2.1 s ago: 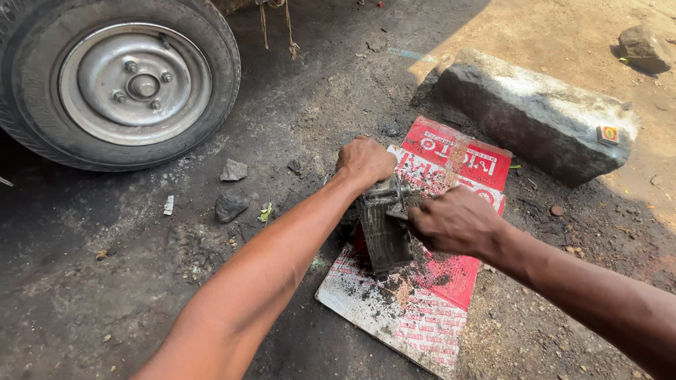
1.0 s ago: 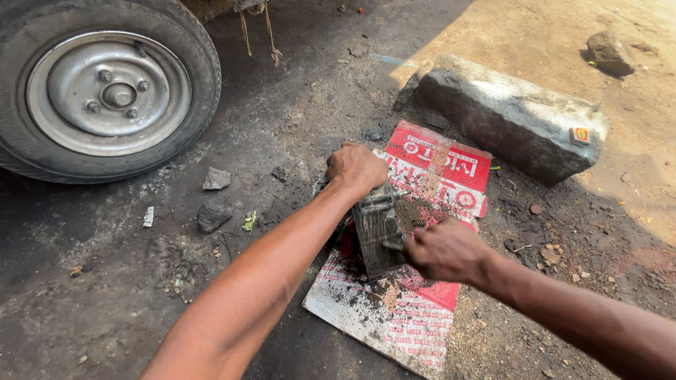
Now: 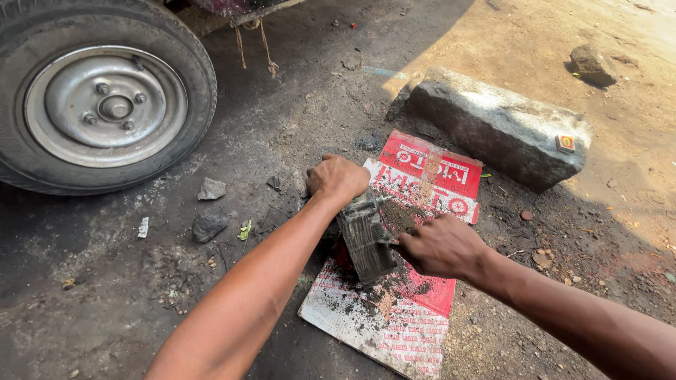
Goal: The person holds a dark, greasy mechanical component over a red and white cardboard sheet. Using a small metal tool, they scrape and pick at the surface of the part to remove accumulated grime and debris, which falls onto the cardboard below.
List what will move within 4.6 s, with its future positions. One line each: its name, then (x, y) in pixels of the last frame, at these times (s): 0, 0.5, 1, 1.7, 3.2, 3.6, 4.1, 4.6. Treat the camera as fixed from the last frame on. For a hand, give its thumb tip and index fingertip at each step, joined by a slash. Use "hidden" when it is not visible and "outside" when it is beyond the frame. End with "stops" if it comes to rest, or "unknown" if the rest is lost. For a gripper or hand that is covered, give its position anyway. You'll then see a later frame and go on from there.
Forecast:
dark greasy metal engine casing: (364, 239) (354, 238) (388, 243) (356, 245) (361, 237) stops
small metal scraper tool: (390, 241) (377, 233) (424, 235) (402, 217) (399, 209) (404, 218) (399, 204) (407, 221)
left hand: (358, 174)/(321, 161) (337, 184)/(309, 172) (403, 185)/(365, 186) (375, 209)/(359, 184) (391, 236)/(365, 192) (391, 235)/(365, 189) (390, 231)/(364, 188) (392, 227)/(366, 184)
right hand: (399, 248)/(427, 249) (384, 245)/(394, 242) (427, 243)/(433, 242) (407, 219)/(411, 237) (406, 212)/(410, 235) (406, 215)/(420, 239) (409, 208)/(414, 233) (409, 220)/(415, 243)

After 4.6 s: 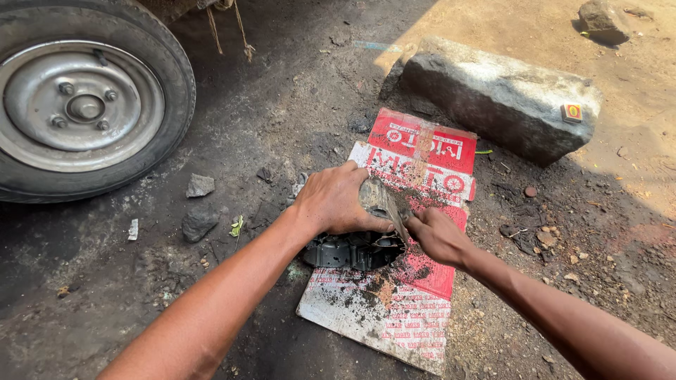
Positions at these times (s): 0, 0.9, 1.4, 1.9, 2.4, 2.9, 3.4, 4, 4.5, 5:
small metal scraper tool: (408, 217) (405, 203) (404, 207) (404, 213) (409, 223) (409, 220) (407, 220) (411, 225) (408, 218) (400, 198)
left hand: (390, 230)/(363, 182) (392, 231)/(367, 180) (391, 229)/(362, 184) (394, 226)/(365, 179) (394, 224)/(368, 175) (395, 218)/(373, 172) (393, 219)/(370, 171) (392, 217)/(368, 170) (393, 220)/(367, 173) (394, 223)/(367, 178)
right hand: (410, 217)/(417, 240) (408, 206)/(418, 231) (410, 214)/(417, 237) (410, 216)/(419, 242) (408, 225)/(423, 247) (405, 218)/(419, 240) (408, 221)/(418, 245) (410, 225)/(426, 243) (409, 221)/(423, 242) (409, 205)/(419, 227)

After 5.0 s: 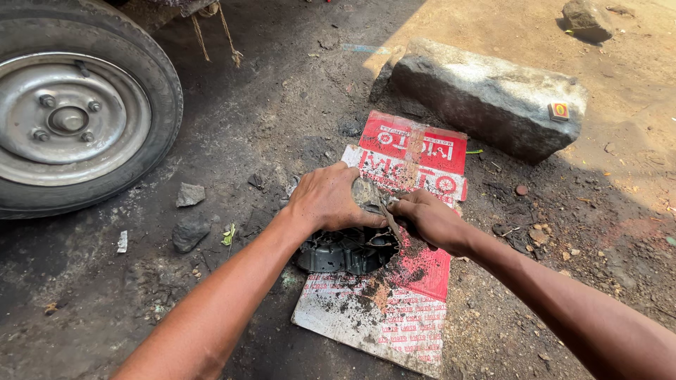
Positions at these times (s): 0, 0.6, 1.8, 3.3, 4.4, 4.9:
right hand: (400, 209)/(410, 231) (397, 207)/(408, 233) (392, 215)/(420, 228) (394, 196)/(419, 209) (397, 206)/(420, 212) (395, 202)/(421, 211)

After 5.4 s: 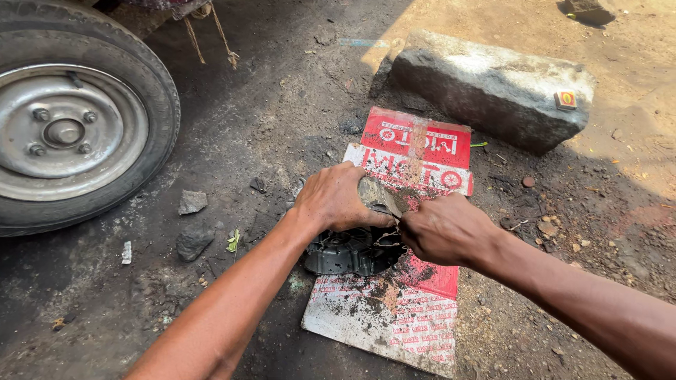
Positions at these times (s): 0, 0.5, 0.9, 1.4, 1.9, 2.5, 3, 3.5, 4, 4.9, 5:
dark greasy metal engine casing: (359, 235) (362, 240) (359, 239) (359, 242) (358, 239) (357, 235) (356, 238) (355, 238) (354, 241) (322, 254) (327, 250)
small metal scraper tool: (398, 218) (393, 207) (402, 229) (402, 226) (402, 208) (402, 223) (394, 209) (401, 229) (402, 224) (335, 242) (343, 231)
left hand: (389, 227)/(365, 187) (388, 230)/(363, 188) (392, 233)/(362, 189) (391, 231)/(364, 188) (388, 227)/(365, 188) (385, 225)/(361, 186) (387, 230)/(359, 192) (385, 231)/(355, 191) (385, 231)/(355, 187) (320, 297)/(303, 235) (329, 285)/(309, 226)
right hand: (403, 227)/(432, 237) (406, 215)/(433, 223) (410, 236)/(441, 247) (406, 235)/(437, 242) (408, 215)/(415, 227) (405, 226)/(400, 236) (404, 217)/(405, 235) (408, 231)/(404, 238) (410, 230)/(408, 236) (342, 276)/(337, 266) (354, 258)/(344, 249)

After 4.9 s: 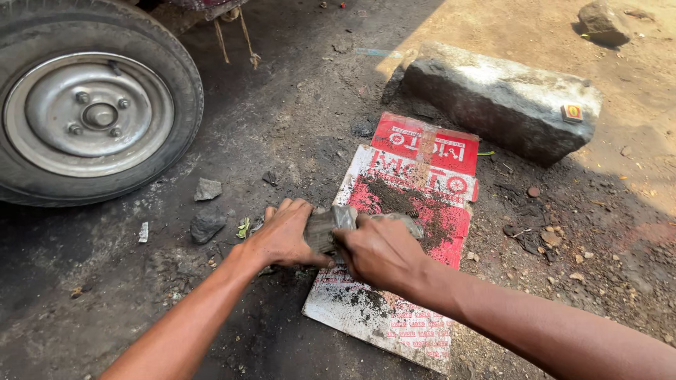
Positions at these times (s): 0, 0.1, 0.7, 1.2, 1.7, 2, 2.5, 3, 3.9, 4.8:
dark greasy metal engine casing: (330, 234) (334, 230) (348, 222) (344, 225) (347, 226) (350, 226) (346, 224) (352, 228) (349, 226) (354, 227)
small metal scraper tool: (342, 218) (350, 210) hidden hidden (348, 203) (352, 210) (358, 221) (352, 201) (361, 222) hidden
left hand: (326, 272)/(312, 216) (335, 261)/(318, 208) (371, 231)/(338, 203) (369, 226)/(334, 206) (377, 236)/(336, 204) (378, 238)/(335, 200) (374, 233)/(336, 203) (378, 243)/(340, 204) (375, 235)/(339, 201) (379, 249)/(343, 209)
right hand: (348, 250)/(344, 242) (359, 233)/(351, 227) (366, 223)/(361, 220) (366, 220)/(375, 224) (359, 203)/(359, 202) (365, 202)/(376, 199) (363, 227)/(384, 224) (363, 208)/(378, 207) (371, 218)/(387, 222) (383, 208)/(385, 210)

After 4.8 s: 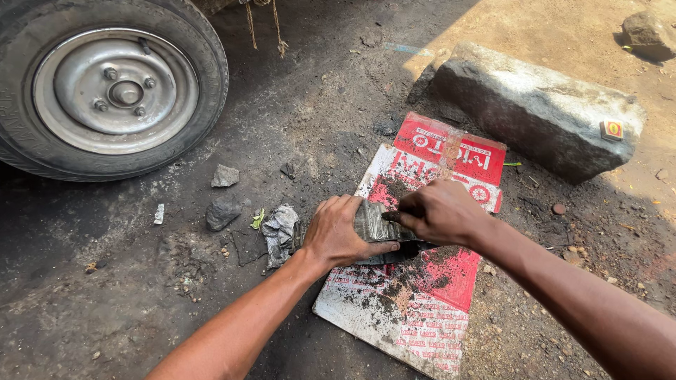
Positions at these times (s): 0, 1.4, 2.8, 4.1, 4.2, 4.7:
small metal scraper tool: hidden (400, 220) (396, 212) hidden hidden (415, 228)
right hand: (404, 213)/(406, 215) (407, 215)/(423, 210) (395, 206)/(394, 216) (416, 226)/(431, 225) (416, 224)/(430, 222) (425, 228)/(431, 234)

